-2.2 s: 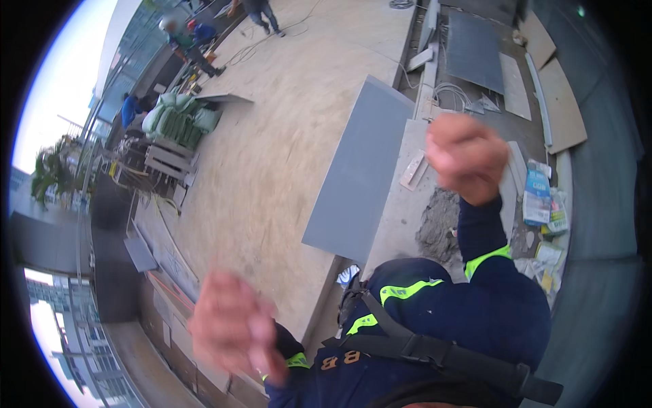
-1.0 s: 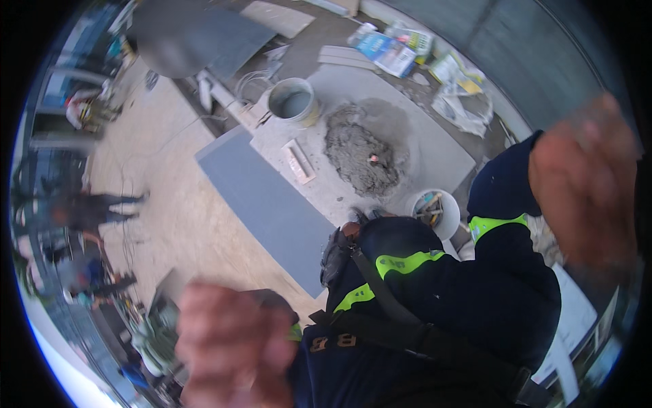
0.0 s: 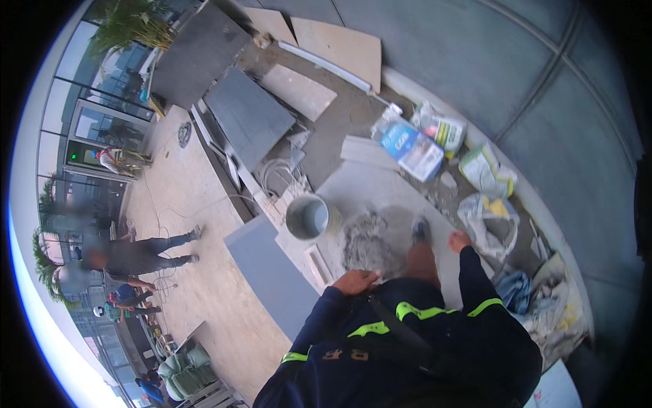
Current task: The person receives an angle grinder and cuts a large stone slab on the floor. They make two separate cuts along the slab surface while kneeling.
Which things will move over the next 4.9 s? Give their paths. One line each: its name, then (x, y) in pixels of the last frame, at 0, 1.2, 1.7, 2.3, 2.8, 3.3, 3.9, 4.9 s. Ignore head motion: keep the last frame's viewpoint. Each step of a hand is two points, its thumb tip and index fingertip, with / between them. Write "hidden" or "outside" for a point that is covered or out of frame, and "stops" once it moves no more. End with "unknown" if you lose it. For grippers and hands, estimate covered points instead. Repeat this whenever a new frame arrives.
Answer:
left hand: (377, 269)/(372, 274) (305, 105)/(302, 109) (289, 146)/(290, 153) (218, 120)/(216, 127) (186, 133)/(184, 141) (264, 103)/(269, 108) (266, 80)/(273, 82) (255, 95)/(259, 99)
right hand: (447, 235)/(448, 240) (401, 87)/(404, 90) (363, 101)/(367, 100) (272, 49)/(272, 51) (298, 58)/(300, 59) (231, 80)/(232, 81) (236, 88)/(238, 89) (212, 97)/(216, 97)

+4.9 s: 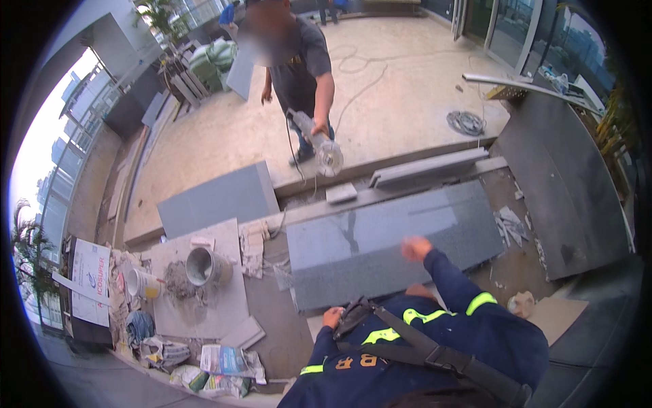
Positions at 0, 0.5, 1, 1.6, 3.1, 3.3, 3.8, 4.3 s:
grey angle grinder: (317, 141) (317, 141) (327, 155) (377, 245) (216, 392) (219, 393) (197, 373) (186, 362)
grey power cord with white plug: hidden hidden hidden hidden (380, 170) (388, 171) (399, 181) (375, 203)
left hand: (341, 308)/(339, 307) (328, 339)/(327, 340) (351, 356)/(347, 358) (336, 268)/(328, 241) (243, 376)/(218, 362) (220, 401)/(202, 378) outside/(154, 393) (193, 357)/(193, 350)
right hand: (402, 238)/(400, 244) (339, 144)/(332, 159) (332, 155)/(324, 167) (373, 243)/(367, 259) (385, 162)/(384, 160) (396, 156)/(397, 154) (401, 163)/(403, 166) (347, 189)/(339, 201)

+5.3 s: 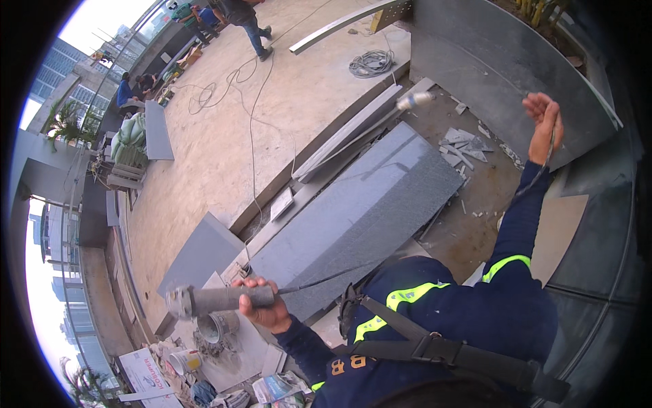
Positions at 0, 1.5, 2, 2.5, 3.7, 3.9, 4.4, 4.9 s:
grey angle grinder: (216, 300) (250, 333) (268, 265) (271, 283) (297, 283) (300, 271) (315, 255) (258, 280)
grey power cord with white plug: (551, 138) (391, 50) (565, 168) (527, 151) (409, 153) stops
left hand: (243, 300)/(238, 282) (272, 325)/(264, 312) (297, 274)/(295, 256) (293, 286)/(292, 272) (335, 277)/(324, 266) (341, 268)/(329, 254) (348, 323)/(360, 323) (357, 354)/(365, 353)
right hand: (557, 102)/(539, 92) (473, 17)/(452, 21) (567, 125)/(554, 121) (526, 135)/(518, 140) (345, 284)/(327, 273) (353, 281)/(327, 270) (350, 271)/(336, 257) (295, 305)/(287, 288)

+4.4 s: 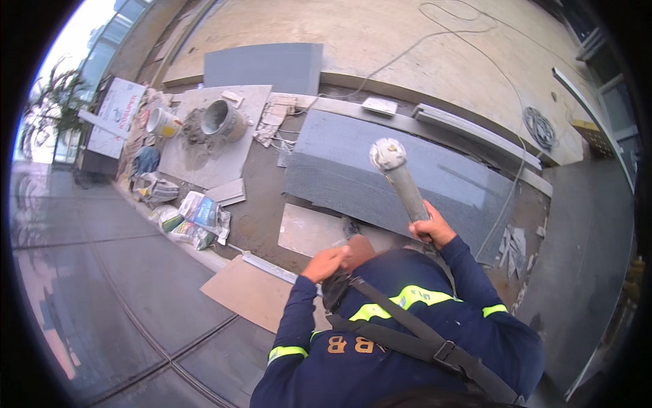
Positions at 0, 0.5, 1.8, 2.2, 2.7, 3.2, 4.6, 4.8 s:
grey angle grinder: (402, 184) (346, 144) (342, 234) (355, 228) (341, 206) (330, 196) (313, 180) (313, 180)
left hand: (347, 251)/(349, 258) (310, 272)/(313, 277) (314, 231)/(328, 219) (345, 241)/(358, 243) (343, 204)/(350, 209) (330, 194)/(334, 195) (309, 177)/(313, 178) (309, 176)/(313, 177)
right hand: (412, 228)/(409, 203) (353, 201)/(354, 176) (377, 253)/(374, 230) (383, 247)/(382, 226) (362, 224)/(364, 209) (350, 211)/(347, 195) (329, 192)/(327, 178) (328, 191)/(326, 177)

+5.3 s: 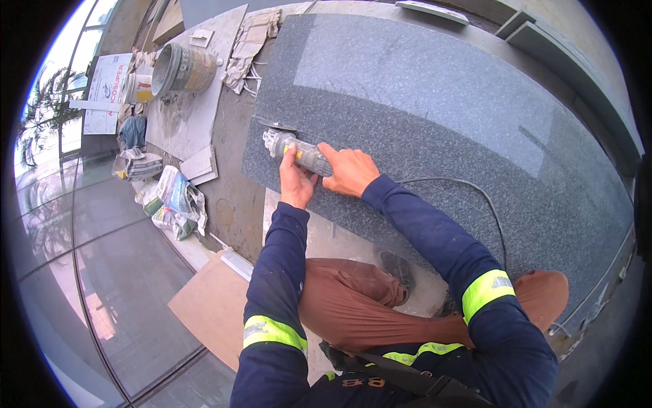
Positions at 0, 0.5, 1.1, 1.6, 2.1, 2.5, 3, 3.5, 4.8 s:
left hand: (290, 145)/(303, 143) (293, 146)/(304, 144) (295, 145)/(307, 144) (294, 144)/(307, 144) (305, 170)/(295, 146) (309, 164)/(308, 141) (311, 166)/(309, 142) stops

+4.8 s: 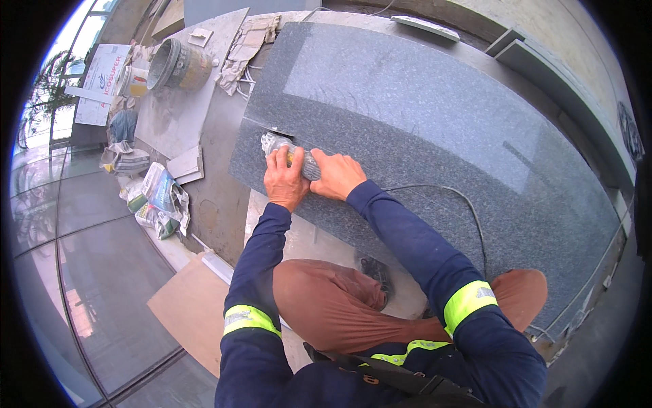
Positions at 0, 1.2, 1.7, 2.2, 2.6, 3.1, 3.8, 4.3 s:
right hand: (317, 181)/(319, 158) (322, 183)/(322, 156) (318, 181)/(324, 161) (325, 185)/(325, 158) (329, 187)/(330, 163) (321, 179)/(323, 159) (330, 188)/(329, 158) (325, 182)/(326, 159)

